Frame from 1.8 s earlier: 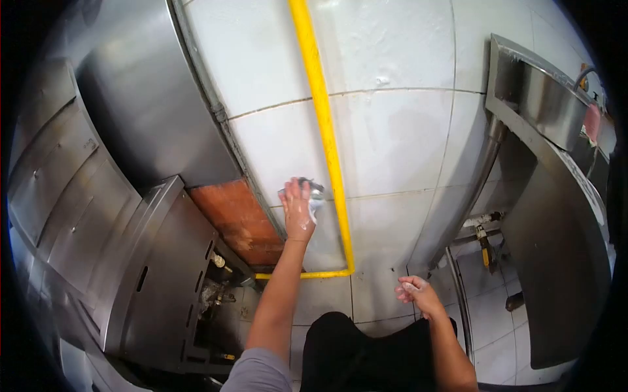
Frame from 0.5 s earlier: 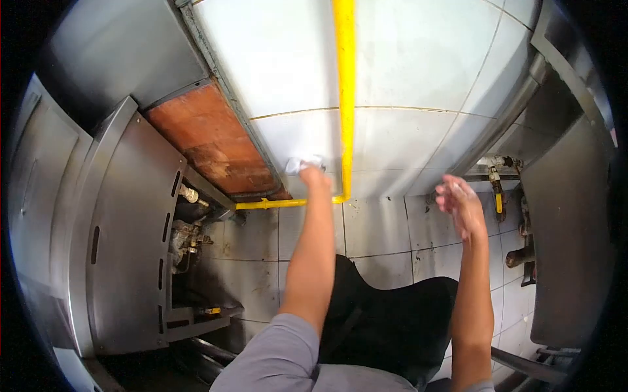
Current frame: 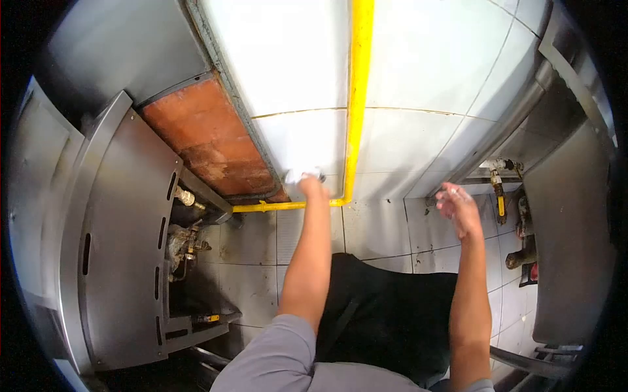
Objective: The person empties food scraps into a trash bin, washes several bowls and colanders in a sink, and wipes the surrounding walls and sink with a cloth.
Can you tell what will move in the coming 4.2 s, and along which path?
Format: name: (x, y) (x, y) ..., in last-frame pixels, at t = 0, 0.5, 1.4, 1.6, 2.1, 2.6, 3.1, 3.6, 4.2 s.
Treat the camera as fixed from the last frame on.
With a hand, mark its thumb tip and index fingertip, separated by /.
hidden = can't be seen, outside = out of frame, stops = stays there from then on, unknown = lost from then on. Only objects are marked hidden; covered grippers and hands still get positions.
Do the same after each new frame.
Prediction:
soapy green scouring pad with steel wool: (304, 177) (293, 187) (283, 140) (290, 102) (445, 76) (403, 180) (416, 165) (374, 160) (447, 157)
left hand: (308, 161)/(309, 156) (292, 177)/(297, 174) (283, 129)/(283, 125) (309, 105)/(290, 93) (432, 78)/(450, 56) (409, 184)/(409, 171) (407, 195)/(393, 161) (334, 223)/(332, 215) (309, 1)/outside
right hand: (449, 187)/(442, 183) (432, 188)/(427, 187) (427, 185)/(422, 181) (426, 185)/(421, 183) (427, 194)/(423, 189) (422, 193)/(422, 186) (415, 166)/(425, 152) (369, 164)/(378, 151) (438, 143)/(441, 146)

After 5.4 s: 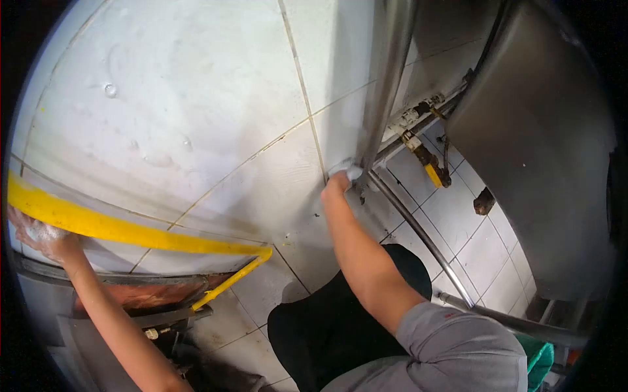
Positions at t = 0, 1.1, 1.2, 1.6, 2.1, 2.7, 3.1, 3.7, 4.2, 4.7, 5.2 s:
soapy green scouring pad with steel wool: (345, 171) (281, 222) (280, 215) (257, 282) (269, 283) (250, 256) (239, 280) (251, 292) (258, 281) (381, 189) (456, 281)
left hand: (48, 197)/(31, 193) (55, 210)/(43, 199) (65, 232)/(48, 219) (261, 293)/(251, 275) (260, 289)/(262, 282) (246, 263)/(244, 261) (240, 279)/(237, 280) (252, 291)/(245, 291) (259, 285)/(249, 277) (326, 255)/(322, 230) (278, 277)/(278, 267)
right hand: (346, 159)/(346, 159) (284, 210)/(278, 211) (283, 202)/(279, 202) (257, 283)/(254, 265) (284, 296)/(278, 278) (290, 310)/(282, 301) (307, 307)/(300, 296) (319, 306)/(314, 298) (299, 311)/(290, 275) (381, 198)/(384, 177) (445, 273)/(454, 269)

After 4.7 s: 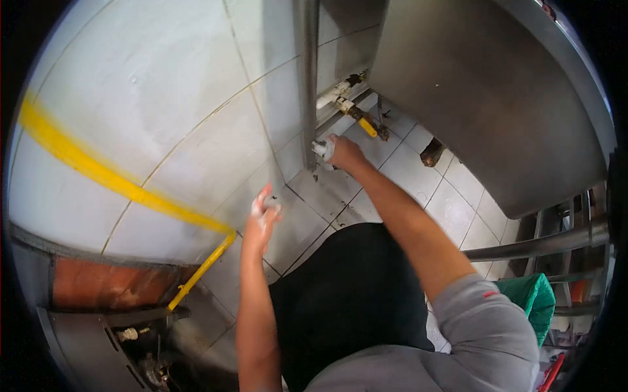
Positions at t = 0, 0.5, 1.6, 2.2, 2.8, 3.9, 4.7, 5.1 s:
soapy green scouring pad with steel wool: (325, 151) (420, 231) (313, 79) (340, 132) (548, 44) (512, 92) (415, 85) (448, 117)
left hand: (278, 208)/(273, 188) (242, 250)/(241, 241) (259, 231)/(261, 225) (345, 137)/(328, 114) (552, 52)/(541, 6) (513, 81)/(499, 47) (421, 86)/(409, 67) (434, 111)/(434, 91)
right hand: (325, 158)/(326, 141) (407, 225)/(415, 220) (297, 68)/(311, 62) (333, 133)/(331, 109) (342, 154)/(341, 145) (327, 188)/(324, 175) (312, 202)/(309, 190) (315, 200)/(314, 187)

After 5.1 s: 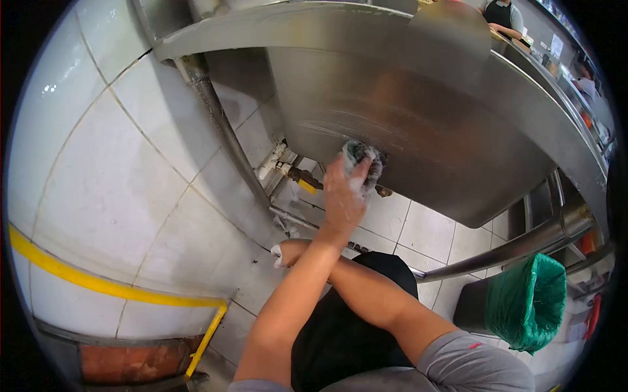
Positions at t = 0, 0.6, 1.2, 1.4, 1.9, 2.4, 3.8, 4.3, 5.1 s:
soapy green scouring pad with steel wool: (363, 165) (349, 159) (268, 95) (326, 160) (412, 191) hidden (533, 198) (492, 79) (469, 127)
left hand: (348, 163)/(341, 144) (350, 166)/(346, 147) (306, 104)/(285, 96) (337, 152)/(315, 147) (402, 188)/(413, 170) (439, 152)/(419, 135) (584, 142)/(567, 100) (579, 139)/(559, 101) (577, 140)/(555, 104)
right hand: (277, 265)/(275, 252) (283, 267)/(281, 255) (287, 260)/(285, 249) (291, 266)/(287, 254) (277, 279)/(274, 273) (340, 270)/(335, 254) (565, 181)/(561, 164) (506, 69)/(500, 74) (482, 108)/(479, 108)

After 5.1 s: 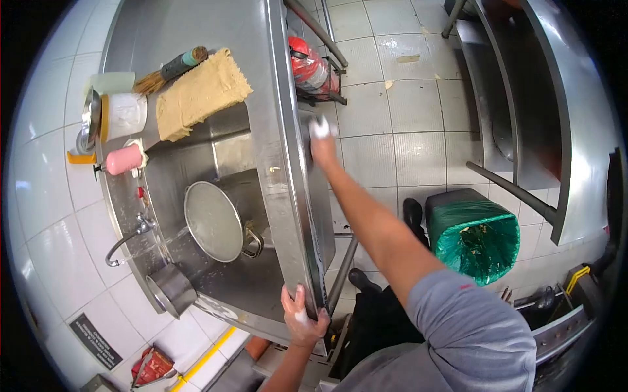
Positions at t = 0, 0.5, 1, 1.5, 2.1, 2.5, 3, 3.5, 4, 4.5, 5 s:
soapy green scouring pad with steel wool: (321, 129) (323, 118) (388, 241) (169, 304) (165, 294) stops
small stainless steel bowl: (271, 252) (271, 252) (271, 252) (271, 252) (271, 252) (271, 252) (271, 252) (275, 256) (297, 270) (197, 220) (211, 225)
left hand: (323, 307)/(297, 284) (322, 309)/(299, 284) (309, 326)/(289, 313) (165, 332)/(161, 326) (224, 311)/(214, 310) (225, 312)/(217, 312) (226, 310)/(217, 311) (223, 310)/(214, 312) (222, 312)/(214, 313) (222, 311)/(215, 312) (208, 250)/(214, 237)
right hand: (310, 128)/(311, 120) (308, 135)/(305, 127) (358, 266)/(354, 259) (198, 377)/(188, 352) (277, 272)/(280, 269) (224, 208)/(223, 201) (250, 204)/(253, 198) (273, 270)/(269, 269) (286, 275)/(287, 274) (191, 216)/(175, 220) (200, 231)/(194, 209)

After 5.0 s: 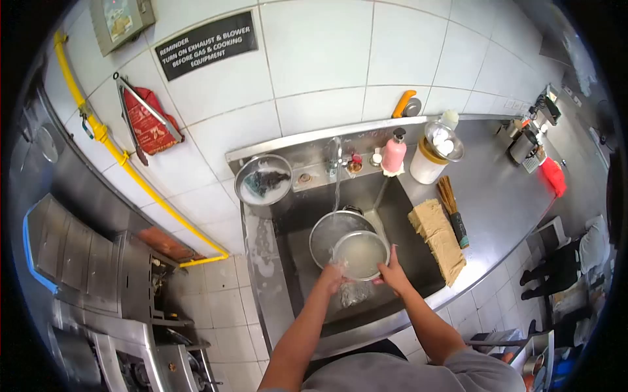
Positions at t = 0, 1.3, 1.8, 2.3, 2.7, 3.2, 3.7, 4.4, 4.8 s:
small stainless steel bowl: (360, 256) (360, 117) (321, 35) (349, 231) (339, 247) (239, 83) (253, 131) (211, 217) (326, 241)
left hand: (347, 258)/(348, 255) (292, 293)/(276, 275) stops
right hand: (378, 265)/(382, 251) (365, 113)/(386, 108) (323, 25)/(351, 21) (352, 251)/(356, 234) (343, 269)/(351, 263) (243, 103)/(268, 91) (257, 150)/(275, 136) (208, 218)/(225, 211) (334, 255)/(344, 243)

